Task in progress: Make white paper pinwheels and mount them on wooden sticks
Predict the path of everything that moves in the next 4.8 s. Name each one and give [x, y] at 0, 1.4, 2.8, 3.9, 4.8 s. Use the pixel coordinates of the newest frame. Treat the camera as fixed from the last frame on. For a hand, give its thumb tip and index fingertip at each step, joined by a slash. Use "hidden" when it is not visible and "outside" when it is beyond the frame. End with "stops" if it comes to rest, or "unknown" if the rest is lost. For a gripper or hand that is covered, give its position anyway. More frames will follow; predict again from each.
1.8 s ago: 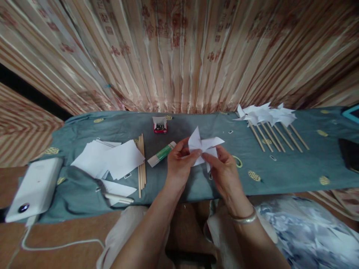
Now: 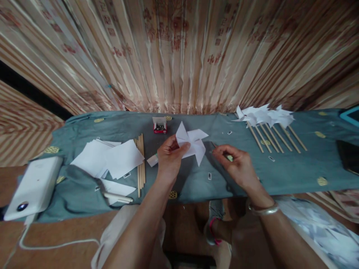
white paper pinwheel: [191, 143] [201, 146] [203, 147] [202, 150] [202, 152]
small metal thumbtack: [214, 147] [204, 152] [205, 154] hidden hidden
left hand: [192, 144]/[186, 136] [205, 152]/[200, 144] [207, 154]/[201, 144] [206, 154]/[199, 147] [204, 155]/[199, 147]
right hand: [213, 154]/[212, 157] [206, 155]/[205, 155] [206, 157]/[207, 157] [204, 156]/[218, 133] [203, 155]/[213, 135]

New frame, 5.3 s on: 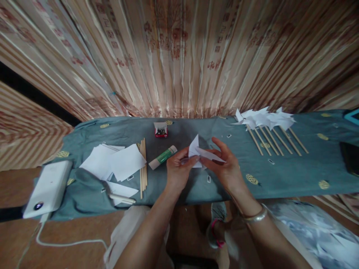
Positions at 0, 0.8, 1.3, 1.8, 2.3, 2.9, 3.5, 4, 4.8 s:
white paper pinwheel: [199, 153] [200, 154] [200, 155] [199, 154] [200, 155] [198, 157] [194, 162] [198, 160] [203, 160]
left hand: [200, 156]/[198, 150] [201, 156]/[197, 148] [200, 157]/[198, 148] [199, 157]/[197, 147] [202, 160]/[198, 149] [201, 162]/[196, 151] [197, 166]/[191, 155] [162, 164]/[162, 161] [143, 153]/[145, 151]
right hand: [200, 157]/[210, 139] [200, 158]/[208, 141] [200, 158]/[207, 142] [199, 159]/[206, 142] [202, 159]/[207, 144] [200, 162]/[202, 147] [195, 166]/[196, 155] [200, 161]/[203, 152] [205, 161]/[206, 153]

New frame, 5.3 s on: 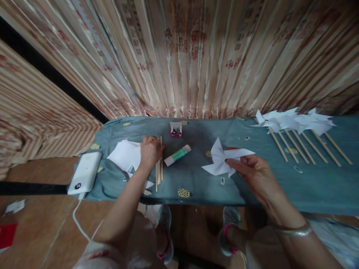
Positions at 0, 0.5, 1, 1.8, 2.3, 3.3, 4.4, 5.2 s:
white paper pinwheel: [222, 158] [221, 157] [226, 162] [210, 172] [218, 174] [216, 182] [218, 183] [219, 184]
wooden stick: [162, 158] [162, 155] [178, 167] [195, 169] [195, 179] [204, 184] [208, 183] [207, 184]
left hand: [162, 146]/[161, 144] [161, 141]/[161, 143] [187, 152]/[181, 150] [217, 175]/[210, 169] [197, 159]/[207, 164] [215, 179]/[212, 181] [217, 182]/[214, 182] [219, 181]/[215, 184]
right hand: [226, 161]/[231, 156] [224, 159]/[226, 151] [231, 165]/[231, 151] [213, 172]/[215, 162] [222, 174]/[224, 163] [227, 182]/[225, 162] [234, 184]/[228, 166] [234, 185]/[228, 165]

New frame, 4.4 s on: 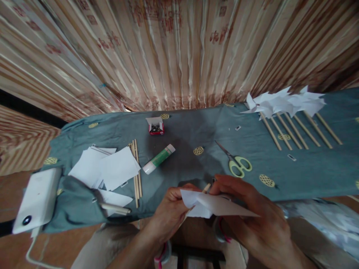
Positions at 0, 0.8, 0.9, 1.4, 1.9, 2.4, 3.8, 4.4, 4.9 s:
white paper pinwheel: [206, 204] [207, 204] [208, 203] [208, 204] [207, 205] [207, 204] [209, 205] [205, 185] [196, 199]
wooden stick: [192, 208] [192, 208] [192, 207] [192, 210] [193, 208] [193, 207] [194, 207] [185, 215] [179, 250]
left hand: [204, 204]/[201, 198] [207, 201]/[202, 202] [206, 201]/[202, 202] [206, 199]/[199, 207] [204, 201]/[202, 203] [207, 203]/[202, 200] [209, 203]/[204, 200] [204, 193]/[203, 192] [200, 217]/[197, 210]
right hand: [227, 202]/[218, 182] [226, 202]/[217, 179] [227, 202]/[218, 179] [225, 203]/[218, 182] [225, 203]/[218, 181] [225, 201]/[216, 182] [224, 205]/[218, 184] [208, 184]/[207, 172] [197, 206]/[196, 185]

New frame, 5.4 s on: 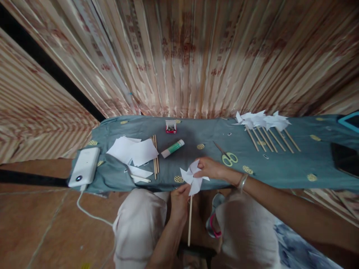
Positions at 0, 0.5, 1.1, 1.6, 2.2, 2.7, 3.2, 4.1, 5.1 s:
white paper pinwheel: [193, 176] [192, 176] [192, 177] [198, 188] [202, 183] [202, 182] [200, 184] [201, 183] [201, 176]
wooden stick: [191, 208] [195, 209] [192, 207] [197, 198] [203, 196] [202, 196] [201, 198] [202, 198] [202, 210]
left hand: [196, 185]/[195, 184] [196, 184]/[195, 183] [195, 185]/[193, 184] [204, 187]/[200, 185] [203, 180]/[202, 187] [201, 177]/[201, 188] [202, 179]/[200, 186] [200, 178]/[202, 193] [206, 188]/[204, 187]
right hand: [194, 178]/[192, 173] [195, 177]/[192, 173] [194, 177]/[193, 171] [206, 189]/[206, 181] [211, 184]/[210, 174] [211, 182]/[209, 174] [208, 183]/[207, 175] [212, 181]/[210, 172] [202, 175]/[201, 172]

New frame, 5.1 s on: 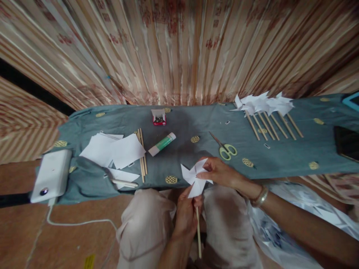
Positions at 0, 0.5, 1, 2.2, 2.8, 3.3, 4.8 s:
wooden stick: [198, 217] [199, 215] [202, 214] [204, 214] [201, 214] [197, 213] [199, 212]

